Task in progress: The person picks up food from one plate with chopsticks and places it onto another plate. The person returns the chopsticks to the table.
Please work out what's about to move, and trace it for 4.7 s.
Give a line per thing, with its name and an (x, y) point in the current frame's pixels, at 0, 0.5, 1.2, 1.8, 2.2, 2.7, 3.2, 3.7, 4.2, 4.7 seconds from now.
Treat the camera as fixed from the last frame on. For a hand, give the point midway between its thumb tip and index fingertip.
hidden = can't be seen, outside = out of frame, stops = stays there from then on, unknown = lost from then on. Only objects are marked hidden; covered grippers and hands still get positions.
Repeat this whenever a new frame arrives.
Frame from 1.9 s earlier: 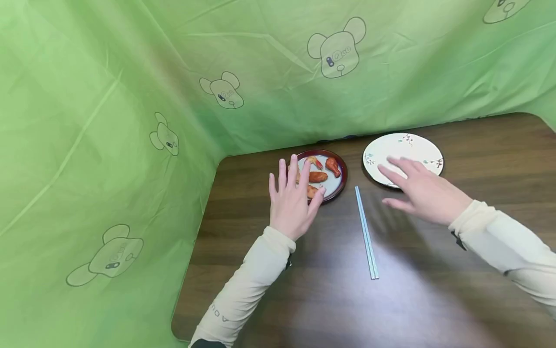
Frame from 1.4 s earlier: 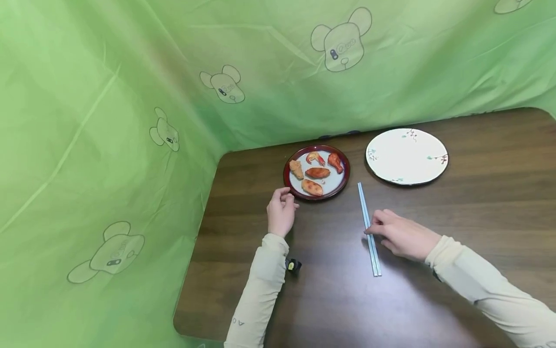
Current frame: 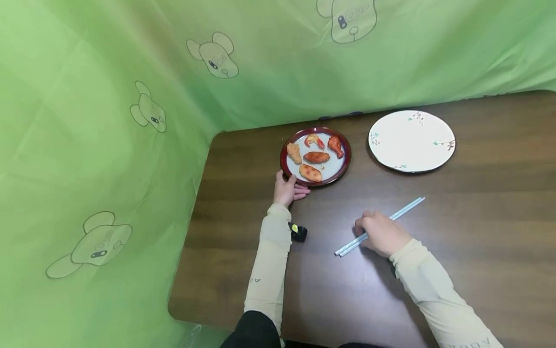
pair of light blue chopsticks: (382, 225) (387, 228) (373, 212) (377, 193) (368, 191) (373, 193) (375, 197) (379, 194) (390, 162) (376, 159)
right hand: (369, 243) (370, 242) (368, 203) (384, 186) (376, 187) (375, 192) (372, 201) (375, 197) (380, 152) (371, 149)

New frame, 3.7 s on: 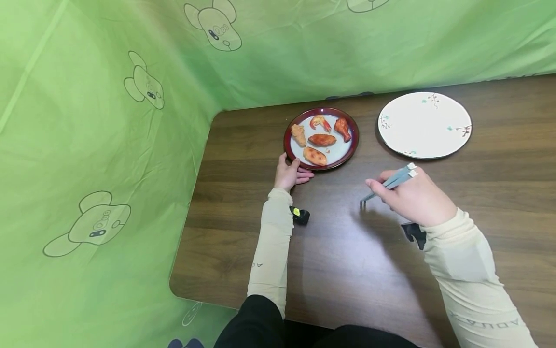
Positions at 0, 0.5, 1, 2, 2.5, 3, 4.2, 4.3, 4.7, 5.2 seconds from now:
pair of light blue chopsticks: (387, 186) (401, 151) (386, 146) (379, 146) (378, 146) (379, 147) (420, 141) (438, 140) (482, 136) (481, 133)
red-brown chicken drumstick: (342, 128) (342, 128) (342, 128) (340, 128) (340, 128) (340, 127) (376, 114) (390, 113) (433, 108) (435, 110)
right hand: (381, 188) (390, 140) (381, 135) (376, 137) (374, 143) (375, 140) (415, 136) (430, 133) (477, 127) (479, 125)

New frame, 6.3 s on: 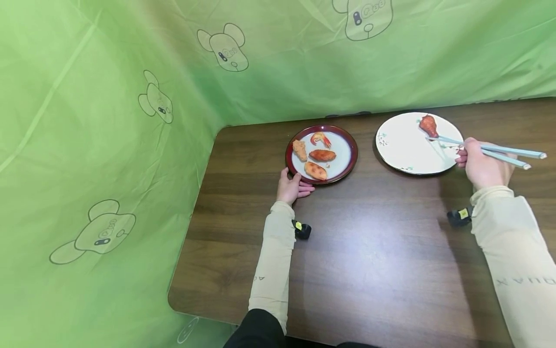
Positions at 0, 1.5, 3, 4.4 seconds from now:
pair of light blue chopsticks: (482, 149) (378, 153) (349, 147) (350, 148)
right hand: (474, 142) (374, 149) (346, 144) (348, 146)

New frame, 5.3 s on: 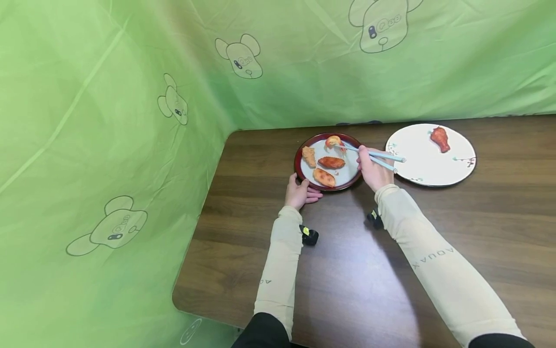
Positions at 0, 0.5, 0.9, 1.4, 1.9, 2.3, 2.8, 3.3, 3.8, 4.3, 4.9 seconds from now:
pair of light blue chopsticks: (367, 155) (387, 154) (423, 160) (487, 174) (505, 184) (506, 184) (503, 189) (503, 190) (506, 193) (506, 192) (446, 188)
curled orange shrimp: (334, 141) (349, 138) (379, 139) (430, 149) (447, 156) stops
right hand: (366, 152) (384, 149) (420, 157) (482, 166) (502, 175) (503, 176) (497, 181) (497, 182) (500, 183) (497, 179) (441, 175)

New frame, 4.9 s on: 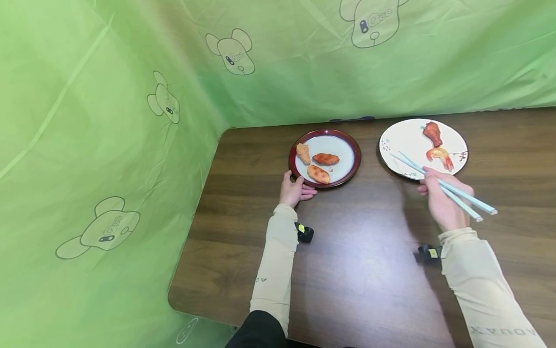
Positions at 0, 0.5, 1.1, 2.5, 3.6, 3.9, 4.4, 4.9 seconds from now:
pair of light blue chopsticks: (439, 183) (375, 184) (353, 178) (364, 155) (364, 158) (368, 161) (371, 164) (372, 159)
right hand: (434, 170) (371, 175) (349, 174) (359, 151) (360, 156) (368, 157) (372, 158) (363, 154)

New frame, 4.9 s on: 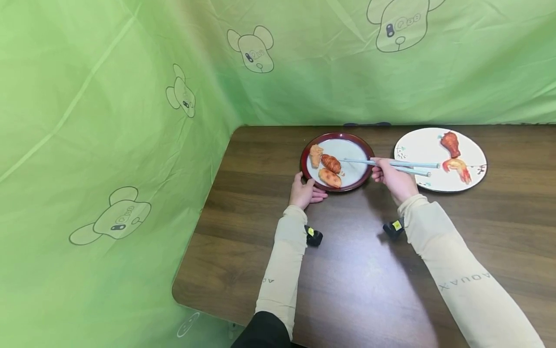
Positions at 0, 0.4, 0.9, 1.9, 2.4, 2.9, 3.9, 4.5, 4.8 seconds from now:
pair of light blue chopsticks: (388, 165) (376, 155) (362, 148) (357, 137) (348, 147) (339, 153) (341, 157) stops
right hand: (379, 160) (371, 158) (366, 153) (352, 140) (342, 146) (334, 150) (340, 151) (344, 157) (344, 156)

